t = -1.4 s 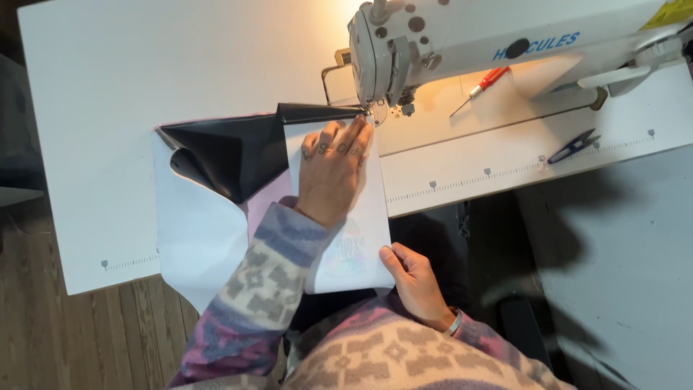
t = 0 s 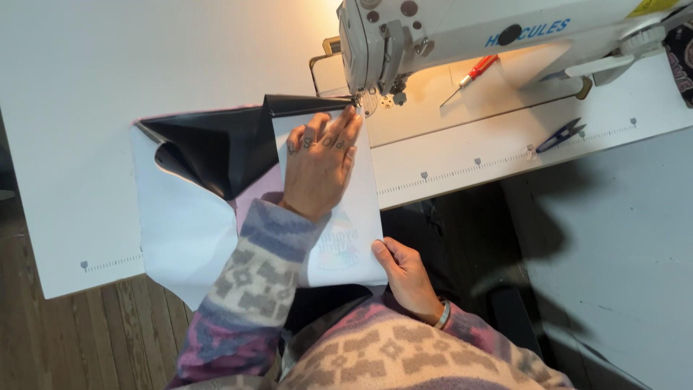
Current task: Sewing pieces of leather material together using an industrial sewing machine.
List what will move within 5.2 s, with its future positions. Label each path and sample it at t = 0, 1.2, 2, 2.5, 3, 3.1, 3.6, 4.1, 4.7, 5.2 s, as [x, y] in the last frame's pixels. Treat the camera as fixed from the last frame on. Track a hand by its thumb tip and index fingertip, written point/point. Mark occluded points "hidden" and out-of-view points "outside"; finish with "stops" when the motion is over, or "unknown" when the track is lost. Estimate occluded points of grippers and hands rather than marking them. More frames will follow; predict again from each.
pink, white and black leather piece: [260, 198] [266, 211] [266, 209] [267, 205] [268, 204] [268, 203] [266, 196] [265, 186] [265, 184] [262, 178]
left hand: [351, 152]/[359, 116] [355, 155]/[364, 124] [353, 152]/[361, 120] [351, 152]/[361, 120] [348, 146]/[359, 117] [346, 145]/[358, 116] [345, 137]/[357, 105] [344, 127]/[354, 92] [346, 122]/[348, 84] [346, 112]/[348, 74]
right hand: [377, 245]/[369, 259] [379, 262]/[371, 266] [390, 260]/[379, 262] [389, 258]/[378, 261] [390, 254]/[379, 255] [391, 253]/[378, 254] [393, 249]/[382, 250] [396, 239]/[384, 238] [399, 232]/[386, 232] [397, 240]/[387, 242]

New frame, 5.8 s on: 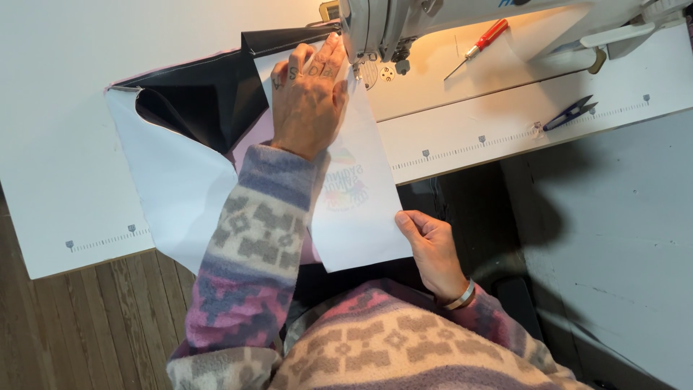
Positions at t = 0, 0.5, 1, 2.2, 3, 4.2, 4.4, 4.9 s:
pink, white and black leather piece: [257, 154] [254, 151] [250, 151] [245, 141] [257, 145] [248, 139] [247, 137] [247, 133]
left hand: [343, 86]/[339, 44] [335, 71]/[341, 34] [329, 63]/[333, 25] [346, 155]/[353, 120] [375, 232]/[380, 213] [373, 224]/[374, 208] [374, 223]/[375, 206] [372, 216]/[373, 200]
right hand: [401, 216]/[389, 218] [399, 208]/[385, 208] [398, 218]/[387, 217] [391, 215]/[375, 217] [397, 222]/[386, 224] [391, 119]/[360, 111] stops

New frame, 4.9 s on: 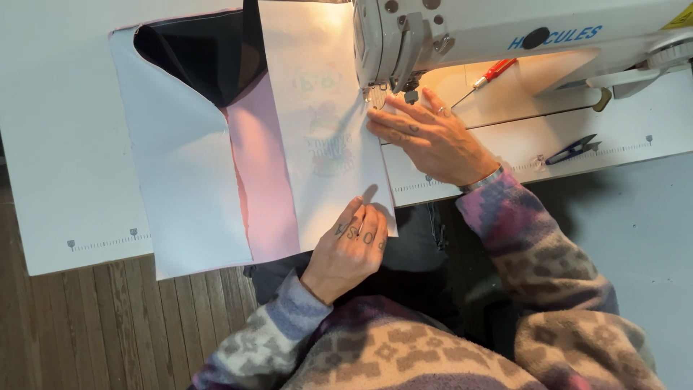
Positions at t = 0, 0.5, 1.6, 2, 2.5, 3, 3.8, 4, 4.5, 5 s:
pink, white and black leather piece: [256, 135] [256, 120] [263, 119] [254, 110] [251, 109] [256, 111] [245, 106] [244, 103] [240, 105] [244, 100]
left hand: [372, 228]/[374, 212] [367, 218]/[368, 202] [327, 180]/[319, 138] [326, 179]/[316, 129] [323, 173]/[317, 132] [346, 59]/[349, 54] [357, 95]/[382, 42] [362, 99]/[377, 53] [361, 94]/[379, 37] [360, 100]/[374, 47]
right hand: [400, 135]/[371, 120] [405, 167]/[374, 160] [401, 217]/[399, 218] [384, 228]/[378, 205] [382, 233]/[381, 210] [398, 227]/[401, 213] [372, 191]/[385, 192] [378, 188]/[388, 186] [348, 214]/[362, 171] [334, 238]/[369, 177]

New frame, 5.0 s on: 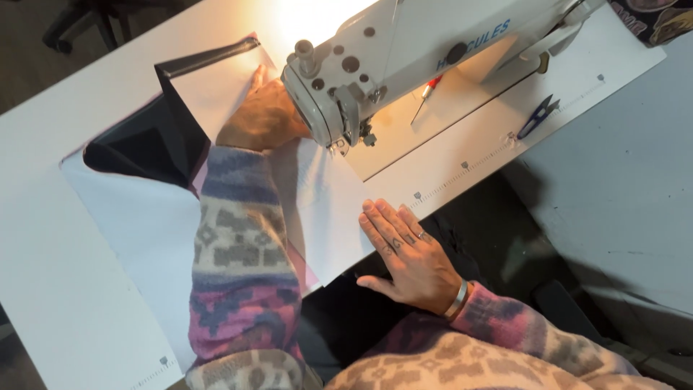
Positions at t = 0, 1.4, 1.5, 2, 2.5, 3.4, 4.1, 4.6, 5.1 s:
pink, white and black leather piece: [227, 197] [222, 183] [218, 183] [218, 182] [215, 184] [205, 174] [197, 163] [193, 154] [191, 149]
left hand: [326, 143]/[317, 92] [316, 132]/[302, 112] [316, 132]/[302, 111] [313, 133]/[299, 111] [302, 125]/[293, 104] [287, 116]/[294, 98] [291, 113]/[290, 100] [294, 105]/[292, 96] [289, 103]/[287, 93]
right hand: [358, 280]/[365, 214] [355, 277]/[366, 213] [354, 276]/[364, 214] [350, 274]/[364, 210] [348, 274]/[360, 213] [342, 271]/[355, 209] [333, 266]/[349, 204] [329, 266]/[345, 200] [332, 262]/[343, 198]

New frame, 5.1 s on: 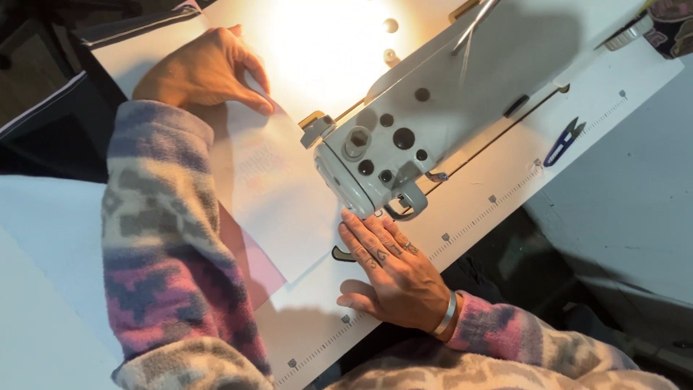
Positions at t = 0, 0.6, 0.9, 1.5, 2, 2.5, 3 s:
pink, white and black leather piece: [152, 184] [152, 178] [153, 175] [149, 166] [149, 158] [145, 177] [134, 291]
left hand: [268, 110]/[265, 97] [260, 107]/[259, 89] [259, 100]/[256, 77] [252, 83]/[248, 61] [260, 77]/[260, 57] [235, 77]/[228, 55] [151, 172]/[128, 156]
right hand: [339, 299]/[346, 226] [340, 301]/[346, 225] [367, 283]/[367, 228] [538, 102]/[580, 60] [534, 101]/[550, 81] [529, 101]/[598, 42] [527, 95]/[579, 45]

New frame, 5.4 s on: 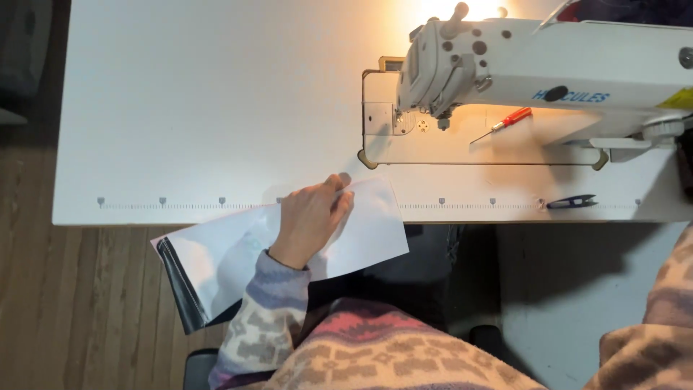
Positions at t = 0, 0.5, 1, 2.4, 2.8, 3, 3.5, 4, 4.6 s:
pink, white and black leather piece: [276, 249] [275, 247] [273, 282] [234, 315] [195, 194] [177, 139] [137, 17] [122, 91] [140, 92]
left hand: [349, 194]/[343, 186] [349, 194]/[343, 188] [347, 296]/[339, 290] [234, 300]/[234, 288] unknown

